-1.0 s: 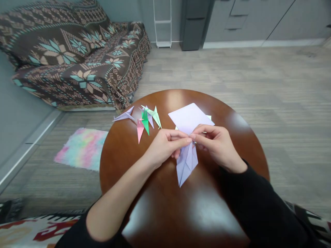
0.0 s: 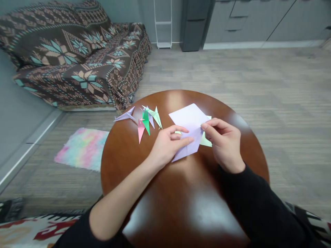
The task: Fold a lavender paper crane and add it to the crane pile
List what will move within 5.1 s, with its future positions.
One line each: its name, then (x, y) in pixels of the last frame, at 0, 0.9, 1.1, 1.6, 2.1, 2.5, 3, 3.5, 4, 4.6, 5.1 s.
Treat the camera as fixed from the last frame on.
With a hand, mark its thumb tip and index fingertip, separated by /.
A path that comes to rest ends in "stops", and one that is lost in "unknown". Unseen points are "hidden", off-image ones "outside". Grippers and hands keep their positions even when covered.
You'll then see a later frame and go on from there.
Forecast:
partly folded lavender origami paper: (188, 143) (184, 151) (184, 150) (184, 153) (182, 140) (184, 142) (186, 142) (190, 141) (201, 133) (187, 144) (189, 148)
left hand: (197, 140)/(188, 132) (191, 149)/(188, 150) (190, 149)/(189, 150) (189, 150)/(188, 152) (185, 140)/(182, 140) (188, 139)/(187, 139) (190, 138)/(186, 140) (189, 142)/(183, 144) (184, 141)/(184, 144) (195, 142)/(187, 135) (196, 141)/(191, 133)
right hand: (202, 125)/(203, 129) (192, 146)/(192, 150) (193, 148)/(194, 151) (194, 150)/(193, 153) (205, 129)/(203, 132) (187, 135)/(189, 139) (189, 134)/(195, 142) (193, 132)/(198, 139) (206, 123)/(209, 128) (204, 122)/(206, 126) (191, 133)/(193, 137)

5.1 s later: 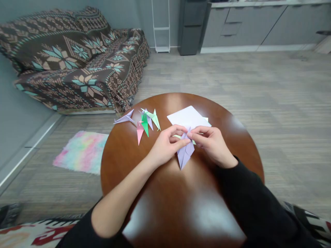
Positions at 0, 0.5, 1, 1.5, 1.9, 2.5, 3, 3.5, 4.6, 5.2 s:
partly folded lavender origami paper: (186, 148) (178, 154) (172, 157) (176, 157) (180, 156) (177, 145) (181, 138) (185, 139) (186, 136) (181, 132)
left hand: (192, 142)/(187, 134) (191, 141)/(188, 143) (190, 142)/(187, 148) (190, 141)/(189, 145) (194, 143)/(190, 144) (183, 131)/(176, 127) (183, 132)/(180, 134) (186, 135)/(182, 135) (186, 137)/(183, 135) (179, 130)/(176, 130)
right hand: (187, 134)/(190, 138) (189, 136)/(190, 140) (187, 141)/(187, 143) (188, 139)/(189, 141) (189, 138)/(191, 141) (181, 140)/(183, 140) (187, 138)/(188, 141) (181, 142)/(182, 145) (182, 139)/(183, 142) (188, 133)/(187, 133)

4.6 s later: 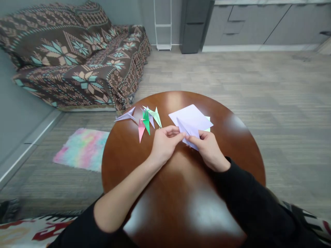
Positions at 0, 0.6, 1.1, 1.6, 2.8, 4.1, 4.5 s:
partly folded lavender origami paper: (189, 134) (184, 130) (183, 125) (191, 130) (199, 124) (185, 127) (187, 131)
left hand: (189, 135)/(186, 133) (182, 127)/(179, 128) (178, 123)/(180, 115) (181, 126)/(186, 119) (189, 130)/(185, 130) (178, 126)/(167, 115) (187, 132)/(178, 118)
right hand: (185, 136)/(185, 140) (191, 131)/(189, 131) (191, 133)/(187, 127) (191, 137)/(183, 131) (198, 129)/(201, 133) (202, 126)/(210, 115) (186, 139)/(190, 136)

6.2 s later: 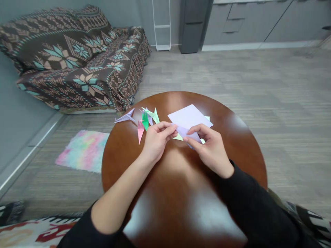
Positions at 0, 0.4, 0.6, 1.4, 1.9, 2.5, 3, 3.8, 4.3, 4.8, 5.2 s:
partly folded lavender origami paper: (187, 134) (184, 142) (185, 152) (186, 151) (187, 152) (187, 152) (190, 147) (190, 143) (183, 145) (185, 149) (185, 147)
left hand: (180, 126)/(176, 129) (184, 129)/(181, 130) (190, 139)/(185, 138) (193, 138)/(188, 139) (193, 139)/(190, 140) (195, 139)/(190, 141) (196, 143)/(189, 140) (194, 142)/(190, 138) (183, 142)/(180, 138) (187, 144)/(183, 143) (186, 142)/(182, 140)
right hand: (185, 139)/(188, 137) (185, 137)/(186, 136) (187, 135)/(191, 129) (188, 135)/(192, 131) (189, 134)/(192, 138) (189, 134)/(191, 138) (194, 129)/(196, 133) (195, 128)/(201, 136) (190, 139)/(188, 141) (189, 143)/(188, 147) (191, 142)/(189, 146)

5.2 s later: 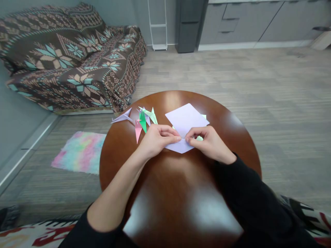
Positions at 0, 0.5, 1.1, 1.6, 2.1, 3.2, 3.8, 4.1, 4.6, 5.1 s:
partly folded lavender origami paper: (182, 145) (180, 135) (186, 141) (195, 123) (178, 134) (163, 122) (164, 122) (165, 123) (164, 121) (181, 130)
left hand: (183, 140)/(180, 138) (180, 132)/(176, 129) (182, 141)/(182, 141) (180, 141)/(189, 135) (181, 130)/(178, 130) (182, 130)/(179, 129) (182, 129)/(178, 132) (185, 132)/(181, 131) (183, 131)/(179, 130) (189, 148)/(187, 147)
right hand: (188, 140)/(186, 144) (187, 134)/(188, 135) (187, 133)/(192, 137) (203, 118)/(207, 119) (183, 134)/(184, 136) (181, 135)/(183, 139) (184, 135)/(183, 139) (184, 137)/(183, 138) (190, 130)/(188, 135) (185, 132)/(187, 135)

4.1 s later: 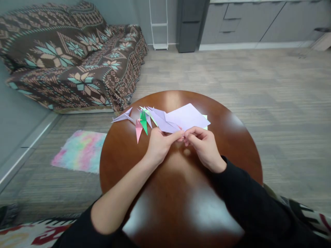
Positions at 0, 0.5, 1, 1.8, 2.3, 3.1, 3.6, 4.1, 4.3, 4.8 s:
partly folded lavender origami paper: (167, 123) (166, 121) (182, 130) (175, 123) (180, 136) (189, 122) (183, 125) stops
left hand: (186, 132)/(182, 131) (185, 131)/(180, 130) (190, 149)/(189, 147) (176, 124)/(176, 126) (187, 132)/(182, 138) (188, 132)/(180, 114) (182, 127)/(178, 126) (183, 127)/(187, 126) (184, 129)/(187, 127) (182, 127)/(183, 128)
right hand: (186, 137)/(184, 139) (191, 130)/(189, 135) (186, 132)/(189, 135) (191, 125)/(184, 131) (183, 133)/(185, 133) (195, 125)/(198, 126) (187, 135)/(190, 127) (188, 133)/(190, 132) stops

